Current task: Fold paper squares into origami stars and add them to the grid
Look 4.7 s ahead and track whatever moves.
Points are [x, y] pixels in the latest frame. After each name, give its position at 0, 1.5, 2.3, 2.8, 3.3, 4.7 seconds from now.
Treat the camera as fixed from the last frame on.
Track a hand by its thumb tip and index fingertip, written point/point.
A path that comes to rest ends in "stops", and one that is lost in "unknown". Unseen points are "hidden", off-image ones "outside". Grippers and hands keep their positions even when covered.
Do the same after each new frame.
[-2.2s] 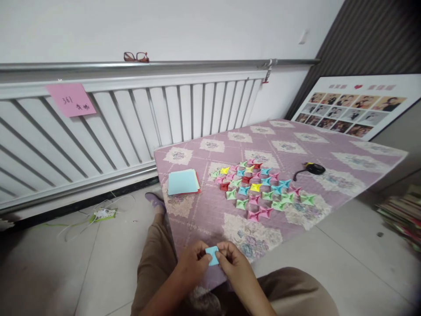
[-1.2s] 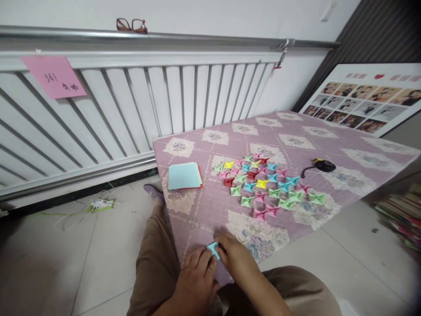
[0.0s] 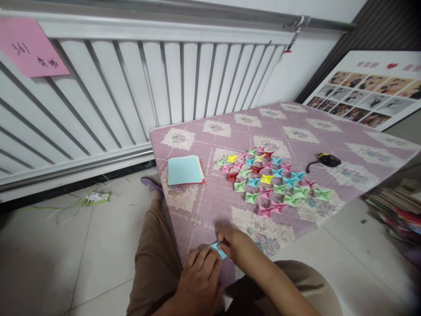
left hand: [224, 285]/[222, 258] [213, 245]/[215, 246] [215, 244]/[213, 248] [213, 250]/[210, 250] stops
right hand: [222, 245]/[221, 246] [227, 249]/[224, 252] [225, 248]/[225, 252] [224, 252]/[224, 256] stops

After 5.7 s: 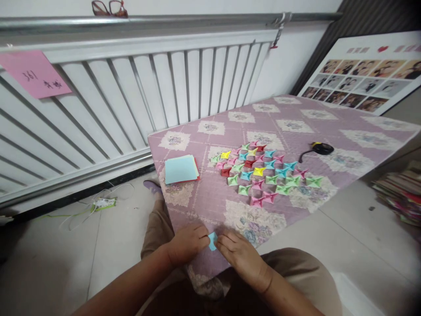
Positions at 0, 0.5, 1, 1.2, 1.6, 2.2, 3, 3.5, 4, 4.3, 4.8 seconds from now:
left hand: [206, 243]/[204, 244] [207, 245]/[213, 240] [207, 249]/[213, 239] [207, 250]/[213, 240] [207, 249]/[213, 240] [204, 251]/[210, 239] [203, 251]/[208, 239] [208, 238]/[207, 235] [208, 243]/[209, 240] [209, 245]/[211, 246] [208, 240]/[206, 244]
right hand: [218, 246]/[214, 244] [225, 247]/[215, 240] [219, 255]/[215, 242] [216, 257]/[214, 243] [225, 243]/[223, 240] [218, 235]/[224, 228] [216, 238]/[221, 229] [217, 241]/[216, 230] [218, 247]/[215, 241] [218, 248]/[215, 244] [217, 238]/[214, 242]

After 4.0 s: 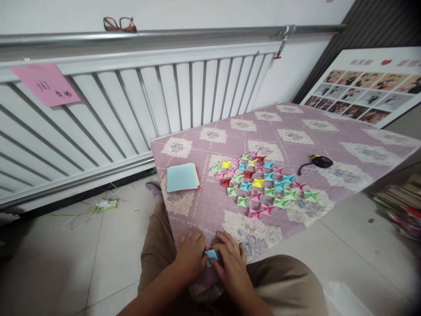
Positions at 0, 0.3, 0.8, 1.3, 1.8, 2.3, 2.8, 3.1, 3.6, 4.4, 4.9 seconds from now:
light blue origami paper star: [211, 256] [211, 258] [209, 252] [208, 253] [208, 252] [208, 251] stops
left hand: [205, 254]/[207, 251] [206, 256]/[209, 257] [206, 250]/[204, 254] [205, 256]/[205, 259] [204, 255]/[206, 260] [201, 253]/[202, 259] [202, 249]/[201, 255] [203, 247]/[201, 252] [203, 251]/[199, 248] [207, 254]/[202, 246] [207, 254]/[199, 249]
right hand: [215, 258]/[212, 252] [215, 259]/[212, 255] [214, 249]/[212, 254] [214, 257]/[212, 257] [215, 255]/[215, 257] [213, 251]/[215, 255] stops

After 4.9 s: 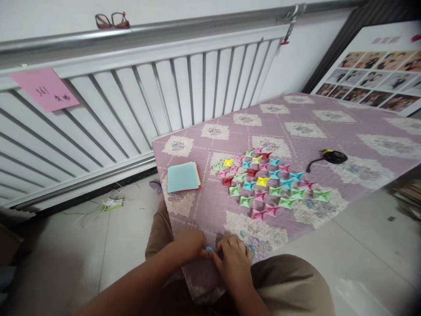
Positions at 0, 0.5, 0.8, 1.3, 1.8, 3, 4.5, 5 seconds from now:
light blue origami paper star: [210, 250] [208, 252] [209, 254] [208, 253] [210, 257] [211, 249] [211, 244] [216, 244]
right hand: [213, 251]/[219, 252] [214, 251]/[219, 253] [217, 251]/[219, 253] [217, 254]/[215, 252] [217, 260]/[214, 258] [223, 250]/[223, 255] [218, 239]/[214, 241] [235, 237]/[231, 236]

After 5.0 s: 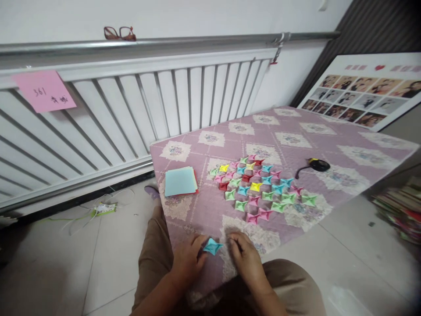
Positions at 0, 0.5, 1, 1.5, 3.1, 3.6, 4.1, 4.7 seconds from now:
light blue origami paper star: [212, 247] [214, 245] [208, 245] [209, 243] [214, 245] [255, 245] [301, 244] [323, 217]
right hand: [232, 239]/[228, 239] [226, 245]/[222, 240] [216, 242]/[210, 244] [221, 246]/[213, 242] [237, 237]/[232, 237] [247, 243]/[241, 244] [343, 226]/[336, 225] [359, 224]/[352, 223]

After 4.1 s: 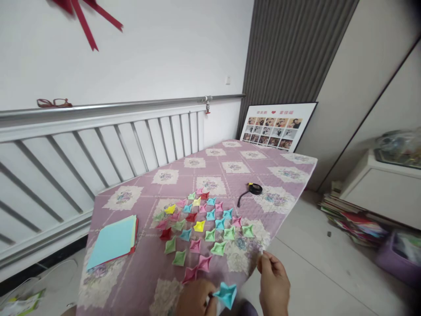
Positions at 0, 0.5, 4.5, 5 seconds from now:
light blue origami paper star: [226, 294] [244, 248] [233, 248] [233, 248]
left hand: [211, 292]/[218, 290] [236, 251]/[236, 252] [117, 245]/[117, 248] [111, 249]/[111, 249]
right hand: [263, 253]/[263, 253] [273, 248]/[271, 247] unknown

